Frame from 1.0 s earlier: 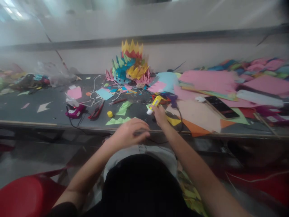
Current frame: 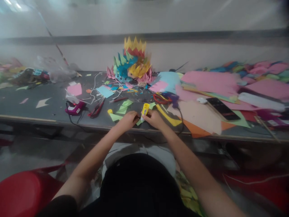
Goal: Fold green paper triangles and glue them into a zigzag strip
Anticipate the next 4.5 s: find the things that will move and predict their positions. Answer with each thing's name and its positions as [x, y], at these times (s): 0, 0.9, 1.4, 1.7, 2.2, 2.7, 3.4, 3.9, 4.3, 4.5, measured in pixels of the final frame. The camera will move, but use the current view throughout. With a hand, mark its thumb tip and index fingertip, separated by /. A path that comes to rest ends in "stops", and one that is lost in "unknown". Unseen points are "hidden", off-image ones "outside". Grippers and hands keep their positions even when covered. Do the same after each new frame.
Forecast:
yellow glue stick: [145, 112] [146, 108] [153, 101] [145, 101] stops
green zigzag paper strip: [126, 118] [124, 119] [125, 120] [125, 115] [126, 122] [124, 124] [124, 124] [124, 124] [121, 122] [120, 122]
folded green paper triangle: [122, 110] [122, 110] [122, 110] [122, 110] [122, 110] [126, 109] [144, 113] [144, 114] [149, 118] [149, 121]
left hand: [138, 119]/[139, 118] [137, 117]/[139, 119] [135, 120]/[139, 118] [134, 117]/[138, 115] [132, 118]/[134, 118] [127, 109]/[126, 110] [142, 114]/[135, 118] [141, 117]/[137, 119] [138, 122]/[139, 120] [134, 120]/[136, 121]
right hand: [142, 116]/[141, 115] [144, 112]/[145, 112] [153, 107]/[150, 97] [146, 107]/[140, 102] [147, 108]/[141, 108] [152, 112]/[149, 111] [146, 118]/[149, 116] [146, 119]/[146, 117] [153, 118]/[152, 118] [151, 121]/[152, 122]

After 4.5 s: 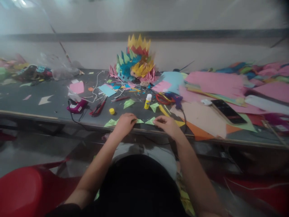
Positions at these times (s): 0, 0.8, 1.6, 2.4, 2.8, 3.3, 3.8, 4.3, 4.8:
green zigzag paper strip: [122, 122] [124, 121] [125, 122] [125, 122] [126, 122] [127, 123] [128, 127] [131, 123] [133, 125]
folded green paper triangle: [151, 121] [144, 121] [144, 121] [144, 121] [145, 121] [146, 120] [147, 126] [146, 113] [147, 116]
left hand: [136, 121]/[138, 121] [139, 121]/[141, 120] [138, 122]/[141, 121] [138, 124]/[140, 123] [141, 134]/[142, 122] [142, 131]/[139, 125] [139, 129]/[140, 126] [137, 117]/[136, 120] [139, 120]/[138, 123]
right hand: [153, 122]/[154, 123] [146, 119]/[148, 120] [146, 118]/[146, 119] [148, 120]/[147, 122] [145, 119]/[147, 121] [143, 120]/[148, 117] [150, 128]/[151, 122] [149, 121]/[148, 119] [147, 120]/[145, 123]

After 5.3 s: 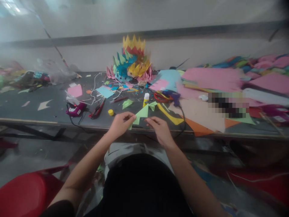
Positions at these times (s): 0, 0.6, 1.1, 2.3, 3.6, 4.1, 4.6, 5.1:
yellow glue stick: [146, 100] [146, 100] [146, 100] [146, 100] [146, 101] [146, 113] [142, 115] [151, 112]
green zigzag paper strip: [131, 124] [133, 126] [125, 111] [119, 122] stops
folded green paper triangle: [143, 112] [144, 115] [137, 104] hidden hidden hidden hidden hidden
folded green paper triangle: [127, 104] [127, 104] [127, 104] [127, 102] [137, 115] stops
left hand: [135, 117]/[135, 120] [137, 119]/[137, 122] [128, 111]/[129, 111] [127, 105]/[126, 105] [139, 120]/[140, 118] [138, 120]/[139, 119] [138, 122]/[138, 120] [138, 122]/[139, 119]
right hand: [146, 119]/[145, 121] [142, 120]/[141, 122] [148, 119]/[144, 120] [155, 116]/[153, 116] [149, 105]/[144, 100] [143, 115]/[144, 116] [140, 118]/[143, 118] [147, 111]/[150, 114]

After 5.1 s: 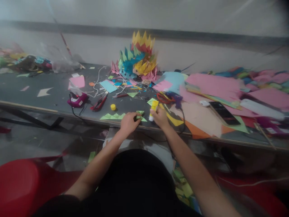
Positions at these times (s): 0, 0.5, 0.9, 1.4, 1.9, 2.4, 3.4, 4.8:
yellow glue stick: [154, 110] [158, 107] [157, 108] [157, 108] [157, 107] [157, 107] [148, 110] [161, 104]
green zigzag paper strip: [121, 116] [122, 117] [124, 113] [127, 114] [126, 111] [127, 108] [125, 113] [124, 112]
folded green paper triangle: [140, 113] [138, 114] [141, 113] [142, 105] [142, 105] [142, 105] [142, 105] [144, 106]
left hand: [139, 119]/[141, 116] [139, 119]/[141, 113] [136, 118]/[142, 110] [133, 112]/[139, 106] [131, 110]/[139, 101] [138, 118]/[142, 119] [139, 122]/[140, 122] [140, 111]/[139, 109]
right hand: [150, 109]/[152, 113] [158, 104]/[157, 108] [155, 106]/[154, 109] [155, 105]/[154, 109] [155, 105]/[154, 108] [154, 106]/[152, 109] [144, 111]/[146, 111] [160, 116]/[157, 113]

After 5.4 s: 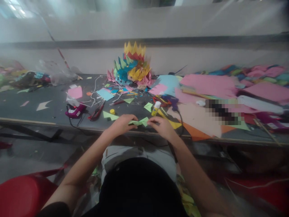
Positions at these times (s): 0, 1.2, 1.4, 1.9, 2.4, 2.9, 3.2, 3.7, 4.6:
green zigzag paper strip: [122, 119] [121, 120] [121, 120] [125, 125] [125, 129] [125, 129] [126, 129] [125, 129] [123, 115]
folded green paper triangle: [144, 122] [145, 121] [144, 122] [144, 122] [144, 123] [144, 124] [147, 124] [147, 130] [141, 123]
left hand: [137, 126]/[137, 122] [134, 119]/[136, 118] [135, 120]/[137, 119] [136, 122]/[136, 122] [139, 124]/[134, 126] [140, 126]/[138, 126] [140, 126]/[139, 126] [139, 130]/[142, 127] [135, 122]/[137, 120]
right hand: [148, 122]/[148, 123] [149, 123]/[149, 124] [148, 123]/[148, 124] [147, 122]/[148, 124] [146, 123]/[147, 124] [145, 123]/[146, 124] [144, 125]/[145, 119] [144, 130]/[142, 132] [142, 126]/[142, 125]

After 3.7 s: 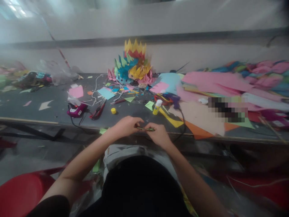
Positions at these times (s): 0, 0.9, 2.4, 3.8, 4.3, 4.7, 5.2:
yellow glue stick: [157, 107] [157, 107] [152, 102] [140, 114] stops
green zigzag paper strip: [126, 128] [125, 114] [118, 117] stops
folded green paper triangle: [148, 129] [142, 122] [141, 118] stops
left hand: [140, 128]/[143, 125] [136, 121]/[138, 119] [137, 121]/[140, 119] [136, 123]/[138, 121] stops
right hand: [145, 129]/[144, 131] [143, 125]/[143, 124] [156, 106]/[155, 105] [139, 109]/[140, 108] stops

